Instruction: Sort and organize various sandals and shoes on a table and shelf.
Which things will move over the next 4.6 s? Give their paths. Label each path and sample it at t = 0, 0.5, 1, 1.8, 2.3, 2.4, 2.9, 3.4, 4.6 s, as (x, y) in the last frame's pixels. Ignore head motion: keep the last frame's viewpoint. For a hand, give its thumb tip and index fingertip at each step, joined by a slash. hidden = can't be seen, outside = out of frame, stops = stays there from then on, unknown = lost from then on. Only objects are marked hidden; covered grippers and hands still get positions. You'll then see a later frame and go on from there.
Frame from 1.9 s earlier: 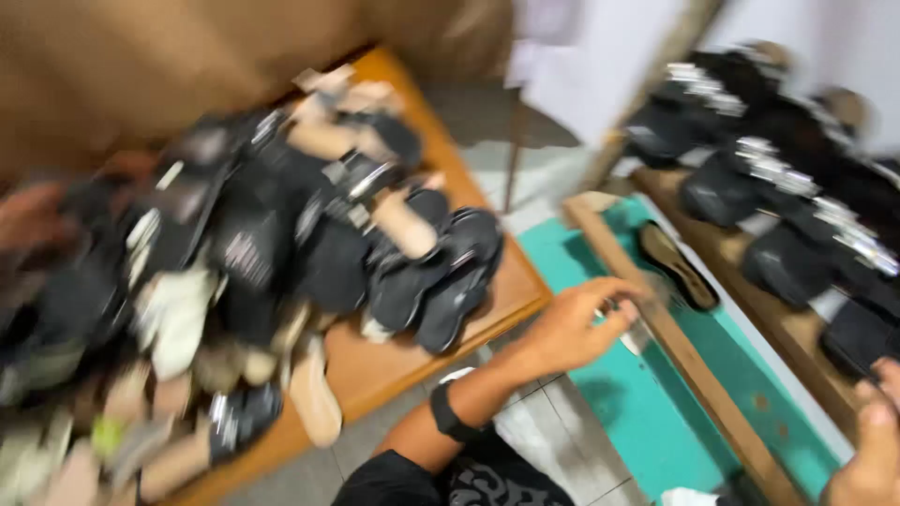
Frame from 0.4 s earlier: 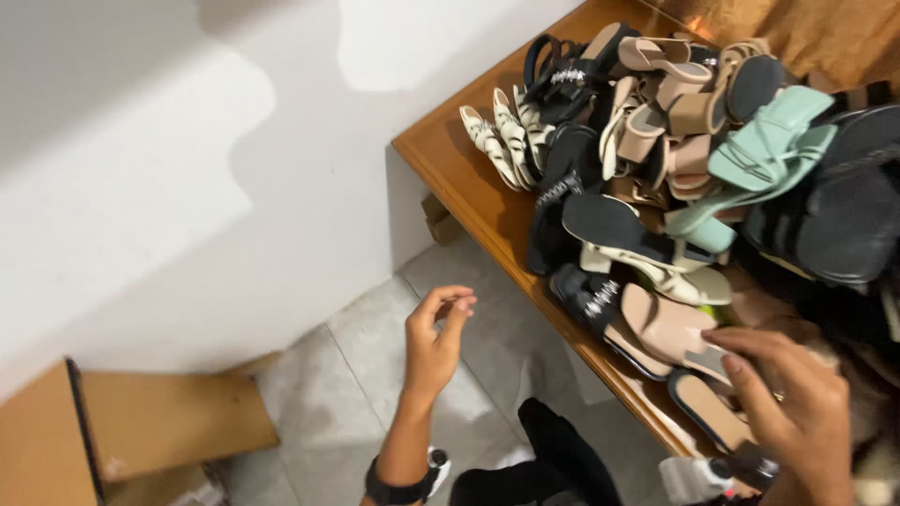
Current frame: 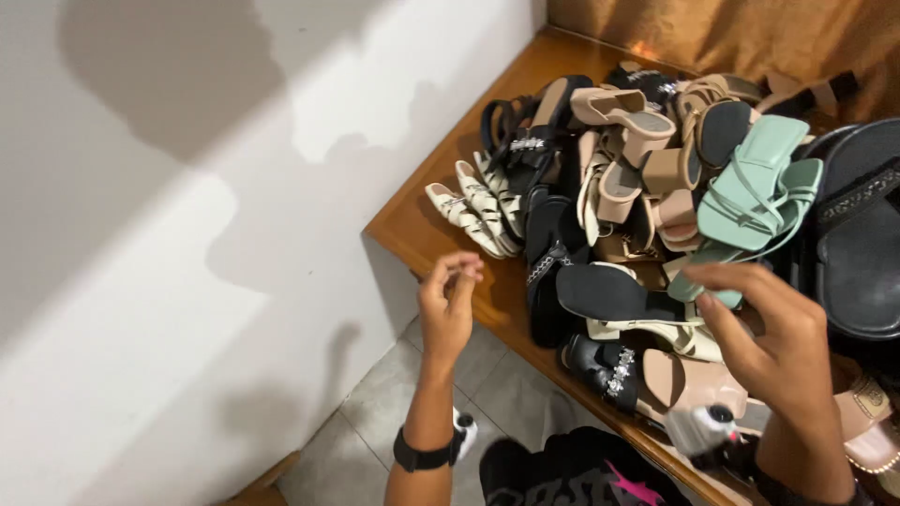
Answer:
black rhinestone slide sandal: (539, 134) (520, 146) (524, 160) (431, 137) (434, 175) (430, 178) hidden hidden hidden
left hand: (472, 266)/(477, 259) (507, 176)/(508, 147) (519, 178)/(526, 148) (432, 137)/(432, 125) (440, 161)/(438, 160) (439, 156)/(436, 145) (556, 145)/(563, 132) outside outside
right hand: (698, 298)/(695, 275) (648, 242)/(655, 220) (673, 219)/(689, 193) (705, 283)/(713, 275) (720, 303)/(738, 285) (741, 320)/(762, 304) outside outside outside

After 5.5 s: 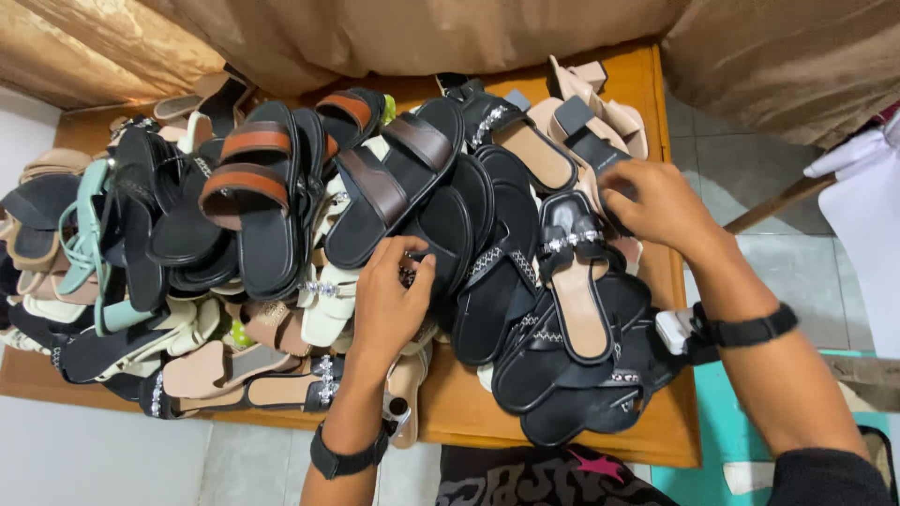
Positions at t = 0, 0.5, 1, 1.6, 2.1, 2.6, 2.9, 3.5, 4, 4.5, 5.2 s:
black rhinestone slide sandal: (513, 138) (503, 118) (507, 126) (615, 178) (623, 268) (614, 292) (616, 310) (613, 332) (567, 348) (541, 348) (391, 251)
black rhinestone slide sandal: (574, 274) (574, 274) (574, 274) (574, 274) (565, 263) (566, 267) (572, 272) (571, 257) (539, 246) (392, 292) (264, 262)
left hand: (430, 258)/(422, 247) (467, 255)/(465, 249) (476, 250)/(474, 243) (541, 295)/(536, 287) (583, 314)/(539, 285) (575, 302)/(548, 284) (582, 304)/(560, 304) (588, 313)/(587, 292) (538, 330)/(518, 255) (309, 299)/(379, 272) (184, 331)/(204, 274)
right hand: (609, 194)/(604, 180) (527, 122)/(516, 106) (519, 104)/(517, 92) (650, 150)/(656, 130) (664, 257)/(674, 241) (625, 292)/(624, 217) (619, 316)/(621, 227) (618, 328)/(618, 248) (571, 339)/(598, 257) (594, 266)/(579, 243) (466, 257)/(453, 240)

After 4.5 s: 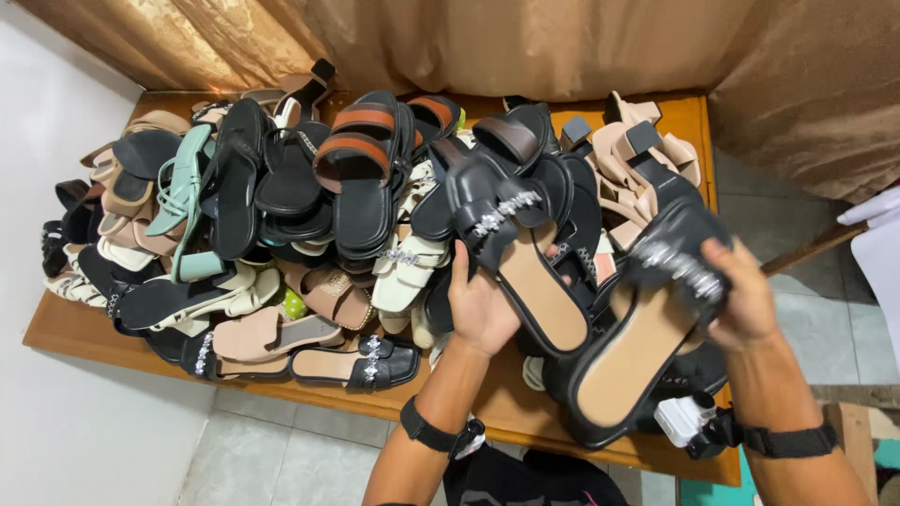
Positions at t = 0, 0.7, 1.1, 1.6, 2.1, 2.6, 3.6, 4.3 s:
black rhinestone slide sandal: (650, 318) (562, 206) (465, 225) (469, 259) (449, 275) (486, 356) outside hidden
black rhinestone slide sandal: (516, 253) (386, 215) (310, 227) (330, 246) (315, 248) (415, 292) outside hidden
left hand: (460, 240)/(526, 223) (337, 258)/(361, 211) (298, 279)/(309, 223) (297, 280)/(353, 249) (280, 272)/(357, 228) (377, 262)/(420, 288) outside unknown
right hand: (702, 250)/(685, 232) (599, 223)/(584, 210) (482, 248)/(483, 262) (471, 294)/(478, 302) (459, 294)/(475, 261) (492, 390)/(516, 361) outside unknown

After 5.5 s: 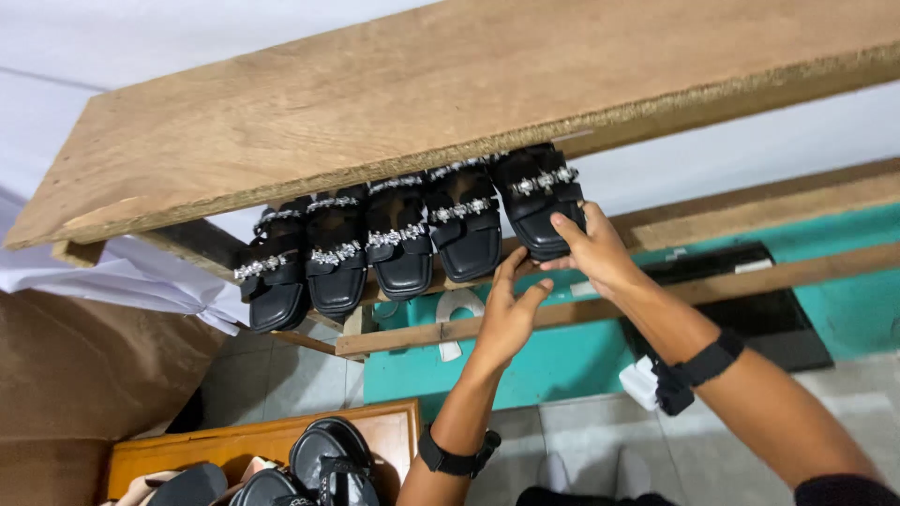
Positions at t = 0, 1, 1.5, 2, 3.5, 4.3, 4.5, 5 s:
left hand: (546, 283)/(523, 248) (574, 284)/(536, 237) (556, 283)/(541, 247) (526, 288)/(504, 255) unknown
right hand: (558, 216)/(560, 210) (565, 225)/(590, 194) (560, 238)/(599, 173) (538, 275)/(533, 222) outside outside unknown

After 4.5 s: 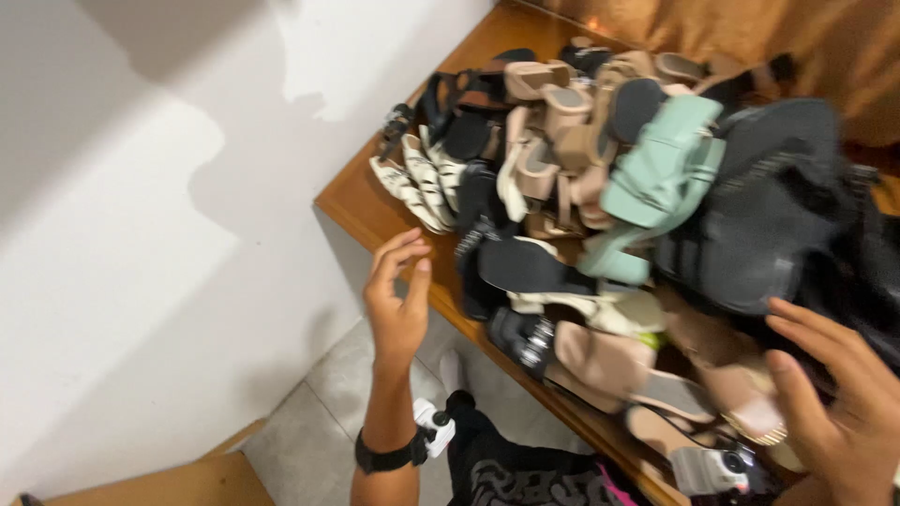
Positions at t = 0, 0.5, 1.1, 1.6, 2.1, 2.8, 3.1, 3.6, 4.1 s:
black rhinestone slide sandal: (397, 126) (395, 128) (397, 105) (383, 120) stops
cream rhinestone slide sandal: (418, 208) (418, 208) (418, 208) (418, 208) (402, 218) (486, 189) (570, 245) (628, 336) (664, 423)
cream rhinestone slide sandal: (390, 177) (390, 177) (390, 177) (390, 177) (373, 191) (424, 128) (512, 162) (590, 176) (616, 221)
left hand: (424, 261)/(424, 249) (387, 163)/(386, 158) (394, 151)/(394, 141) (379, 202)/(360, 184) (365, 186)/(368, 194) (404, 134)/(417, 122) (468, 145)/(515, 150) (549, 126)/(624, 139) (618, 183)/(662, 216)
right hand: (774, 351)/(782, 330) (626, 300)/(637, 280) (571, 227)/(586, 212) (573, 235)/(588, 221) (567, 252)/(589, 231) (495, 217)/(532, 192) (585, 274)/(616, 259) (629, 364)/(652, 361) (671, 489)/(708, 481)

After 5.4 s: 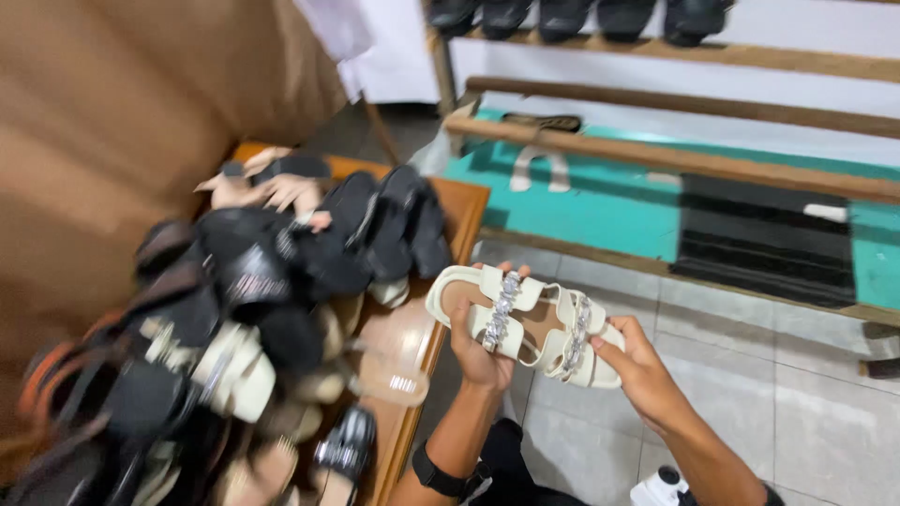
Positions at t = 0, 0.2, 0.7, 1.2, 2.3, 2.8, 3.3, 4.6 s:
cream rhinestone slide sandal: (570, 337) (598, 293) (703, 165) (727, 111) (523, 75) (522, 119) (501, 107) (488, 102)
cream rhinestone slide sandal: (495, 309) (535, 246) (667, 79) (681, 30) outside (489, 67) (487, 72) (481, 72)
left hand: (462, 298)/(482, 264) (513, 221)/(533, 198) (651, 20)/(681, 19) outside outside (490, 64)/(493, 70) (481, 79)/(473, 65) (467, 74)/(464, 61)
right hand: (598, 338)/(593, 327) (625, 289)/(617, 277) (733, 138)/(746, 86) (772, 60)/(768, 9) (516, 19)/outside (513, 82)/(515, 61) (500, 73)/(513, 54) (489, 84)/(513, 57)

